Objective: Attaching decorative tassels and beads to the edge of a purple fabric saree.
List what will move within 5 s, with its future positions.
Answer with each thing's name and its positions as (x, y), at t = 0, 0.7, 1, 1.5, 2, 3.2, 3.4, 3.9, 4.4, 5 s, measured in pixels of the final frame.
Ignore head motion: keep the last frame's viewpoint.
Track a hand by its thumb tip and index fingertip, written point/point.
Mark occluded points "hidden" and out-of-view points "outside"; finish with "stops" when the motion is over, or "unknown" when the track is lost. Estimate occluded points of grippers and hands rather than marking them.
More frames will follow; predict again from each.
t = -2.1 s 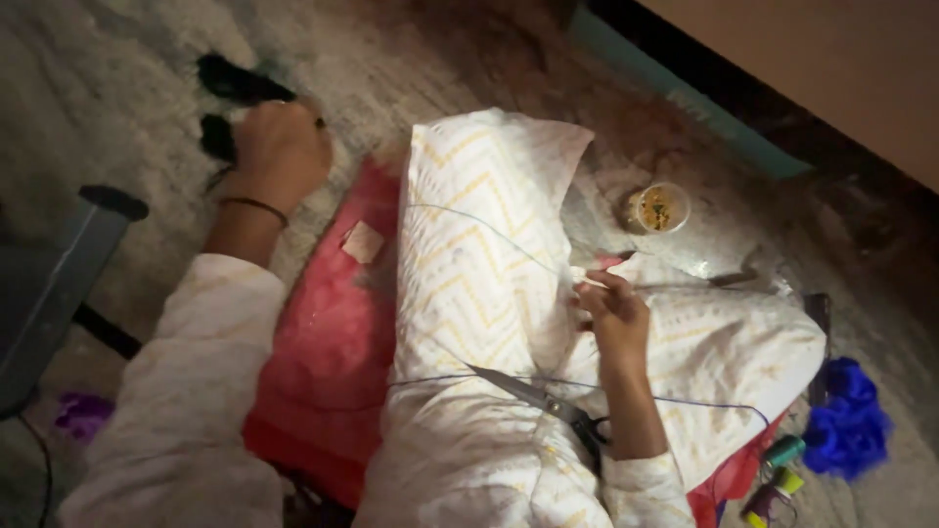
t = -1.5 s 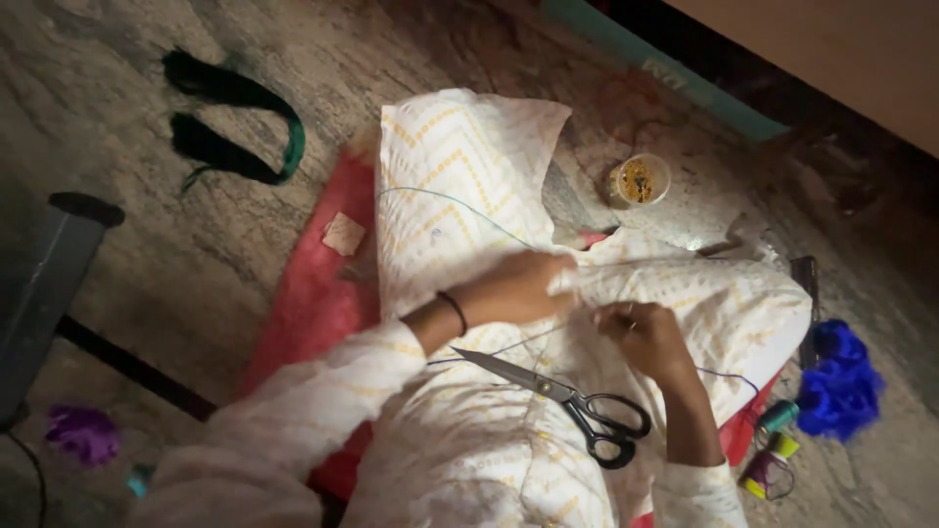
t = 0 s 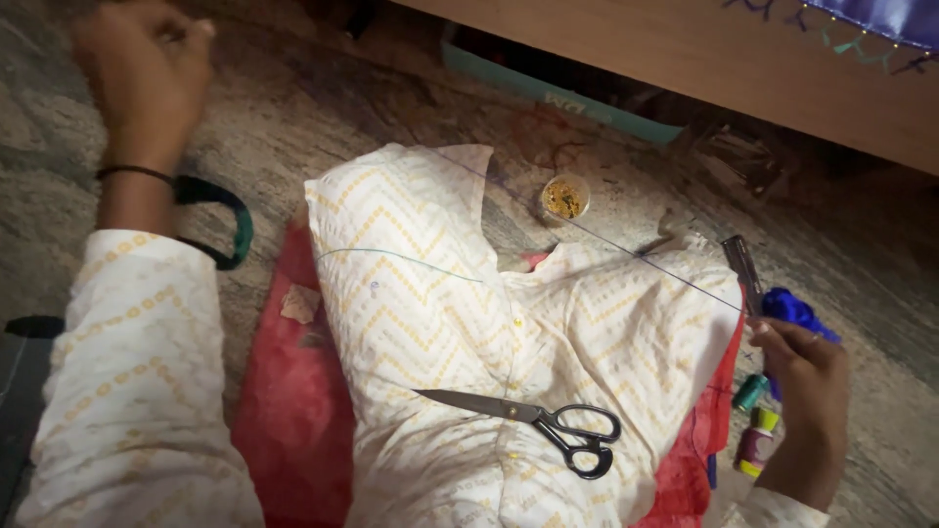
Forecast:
long purple thread: (587, 232) (528, 288) (541, 285) (624, 276) (568, 291) (575, 255) (561, 253) (547, 214) (547, 211) (530, 227)
left hand: (202, 30)/(187, 38) (208, 76)/(204, 60) (543, 197)/(551, 179) (602, 270)/(599, 271) (555, 198)/(554, 196) (590, 106)/(611, 108) (574, 87)/(599, 90) (571, 81)/(592, 82) (572, 85)/(593, 86) (594, 90)/(588, 82)
right hand: (763, 329)/(758, 323) (811, 376)/(807, 371) (666, 284)/(668, 276) (679, 289)/(685, 281) (684, 280)/(689, 279) (636, 161)/(646, 148) (613, 131)/(623, 115) (601, 114)/(606, 103) (598, 112)/(604, 103) (611, 97)/(614, 82)

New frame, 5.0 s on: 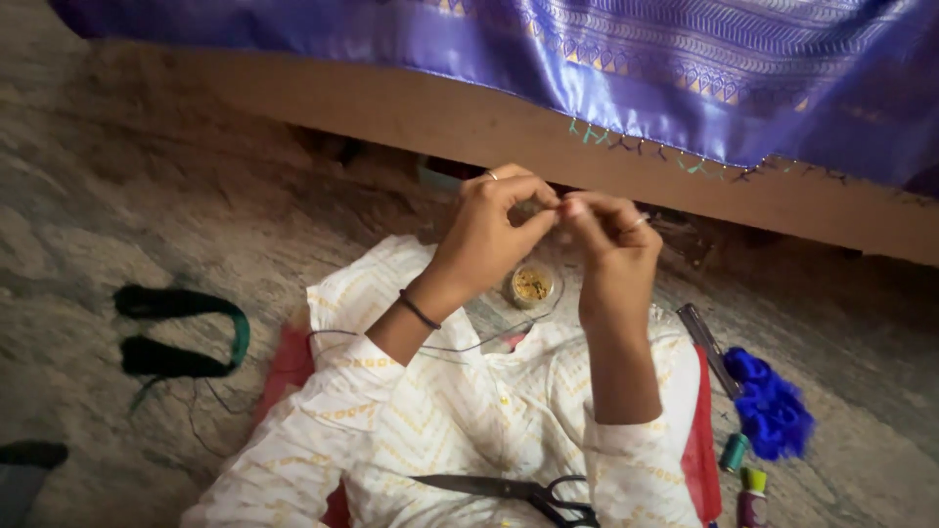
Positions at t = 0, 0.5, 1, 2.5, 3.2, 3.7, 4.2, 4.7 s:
long purple thread: (514, 330) (496, 335) (493, 315) (480, 322) (483, 317) (492, 304) (571, 164) (604, 174)
purple saree: (616, 62) (612, 18) (602, 64) (586, 63) (590, 62) (581, 62) (576, 57) (594, 71)
left hand: (556, 209)/(551, 202) (570, 126)/(559, 134) (556, 131)/(552, 151) (563, 128)/(563, 151) (562, 133)/(555, 155) (554, 130)/(547, 148) (538, 127)/(532, 141) (534, 183)/(555, 187)
right hand: (572, 210)/(573, 198) (595, 176)/(597, 154) (567, 156)/(573, 147) (571, 163)/(575, 154) (580, 171)/(587, 157) (707, 136)/(708, 137) (620, 188)/(617, 183) (785, 485)/(788, 488)

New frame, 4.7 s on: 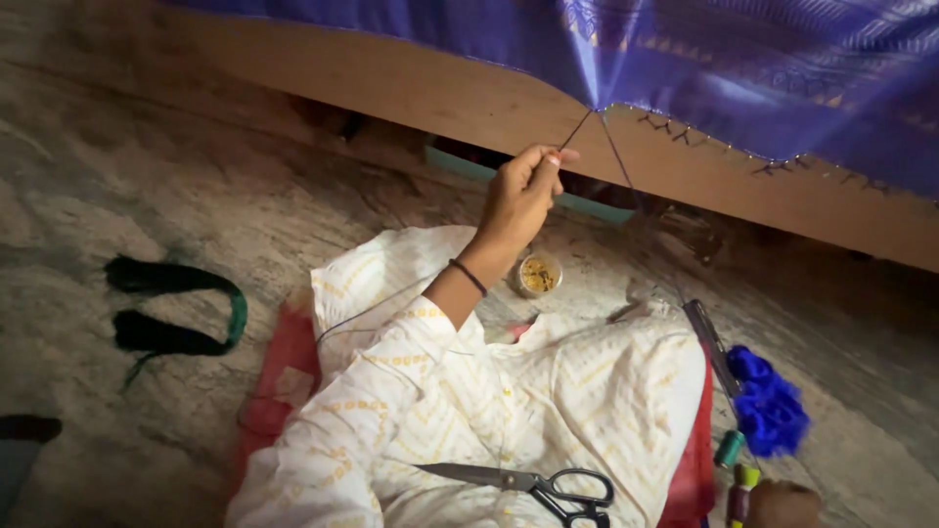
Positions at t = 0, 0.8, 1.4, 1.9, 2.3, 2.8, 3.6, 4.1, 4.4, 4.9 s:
long purple thread: (616, 158) (571, 144) (619, 141) (623, 174) (578, 164) (594, 175) (563, 256) (572, 209) (600, 232) (612, 271)
left hand: (555, 156)/(575, 162) (539, 174)/(556, 179) (538, 171)/(554, 170) (595, 151)/(610, 153) (577, 136)/(593, 139) (573, 149)/(585, 152) (579, 119)/(592, 125) (565, 130)/(575, 126) (565, 151)/(572, 146) (580, 176)/(573, 176)
right hand: (773, 474)/(775, 477) (679, 231)/(688, 231) (659, 188)/(661, 187) (780, 466)/(795, 478) (753, 410)/(756, 405) (593, 229)/(596, 239) (549, 436)/(550, 441) (566, 389)/(564, 391) (639, 207)/(620, 196) (630, 155)/(623, 149)

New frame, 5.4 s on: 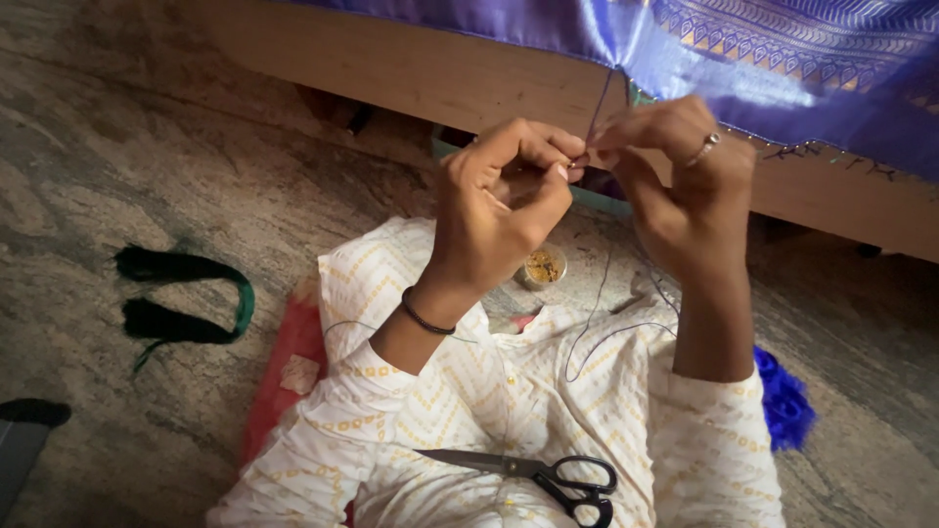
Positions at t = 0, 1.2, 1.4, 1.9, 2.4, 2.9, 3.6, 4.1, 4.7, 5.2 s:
long purple thread: (603, 279) (578, 165) (577, 167) (583, 166) (574, 186) (505, 311) (546, 304) (562, 333) (589, 328) (602, 326)
tiny gold bead: hidden (562, 183) (564, 184) (576, 180) (573, 209) (596, 168) (627, 113) stops
left hand: (562, 167)/(568, 163) (501, 131)/(509, 133) (484, 118)/(496, 122) (469, 115)/(480, 116) (482, 132)/(491, 136) (578, 95)/(580, 102) (568, 113)/(563, 127) (629, 55)/(596, 118) (666, 83)/(661, 80) (647, 83)/(655, 93)
right hand: (612, 141)/(595, 144) (636, 285)/(638, 262) (633, 255)/(627, 245) (757, 448)/(769, 462) (546, 280)/(536, 270) (502, 416)/(493, 419) (616, 133)/(623, 127) (624, 125)/(621, 119) (699, 68)/(696, 72) (662, 91)/(690, 70)

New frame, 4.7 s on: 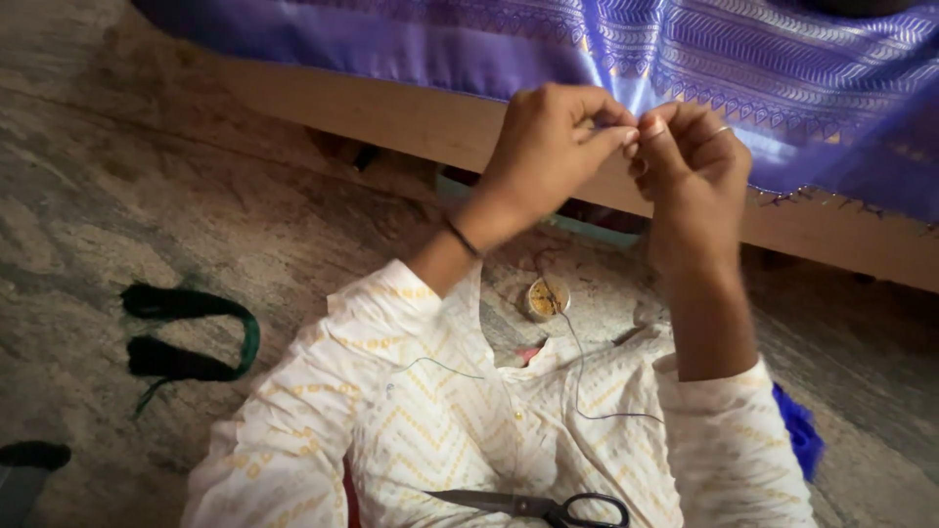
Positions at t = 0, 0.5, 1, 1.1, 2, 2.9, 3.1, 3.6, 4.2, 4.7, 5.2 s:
long purple thread: (574, 337) (585, 335) (558, 320) (540, 320) (580, 338) (554, 332) (558, 329) (554, 329) (545, 250) (548, 336) (552, 338)
left hand: (631, 129)/(627, 126) (616, 128)/(622, 136) (573, 167)/(572, 164) (580, 167)/(576, 166) (627, 119)/(597, 164) (629, 154)/(628, 146) (620, 148)/(621, 143) (594, 155)/(593, 157) (561, 175)/(562, 176) (567, 185)/(561, 189) (581, 156)/(589, 157)
right hand: (656, 117)/(653, 121) (628, 135)/(648, 119) (606, 178)/(607, 174) (611, 177)/(610, 178) (601, 172)/(602, 169) (652, 139)/(639, 148) (653, 146)/(646, 151) (610, 172)/(615, 169) (608, 167)/(596, 175) (602, 169)/(598, 171) (576, 523)/outside

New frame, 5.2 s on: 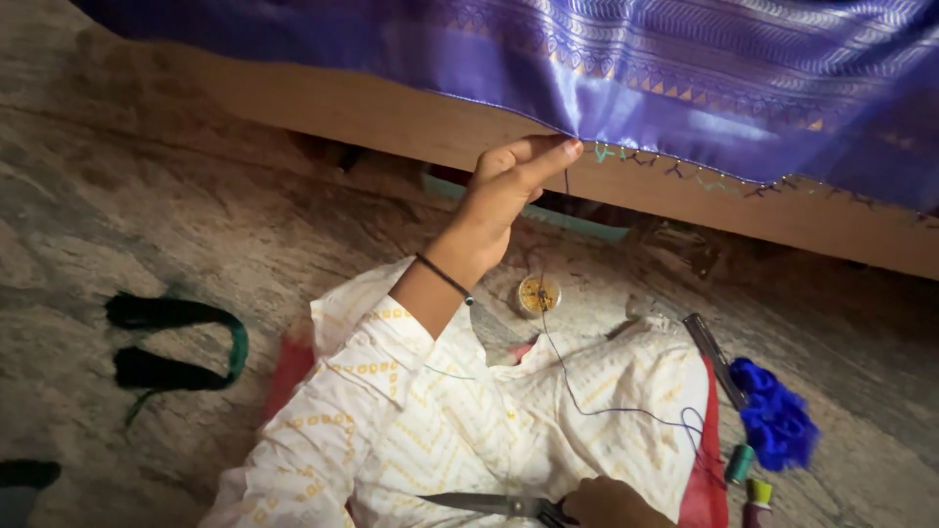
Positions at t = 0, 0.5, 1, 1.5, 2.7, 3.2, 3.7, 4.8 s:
black-handled scissors: (528, 507) (576, 441) (683, 246) (685, 237) (541, 500) stops
long purple thread: (550, 337) (559, 331) (572, 345) (566, 357) (506, 480) (546, 452) (538, 453) (567, 286)
left hand: (573, 151)/(581, 151) (554, 158)/(559, 157) (549, 163)/(556, 166) (546, 170)/(550, 171) (341, 297)/(323, 295) (551, 272)/(540, 258) (530, 269)/(524, 254) (345, 172)/(343, 173)
right hand: (582, 517)/(582, 523) (630, 471)/(610, 444) (672, 327)/(714, 303) (692, 311)/(731, 289) (581, 471)/(573, 471) (589, 463)/(585, 456) (590, 457)/(584, 448) (707, 342)/(704, 338)

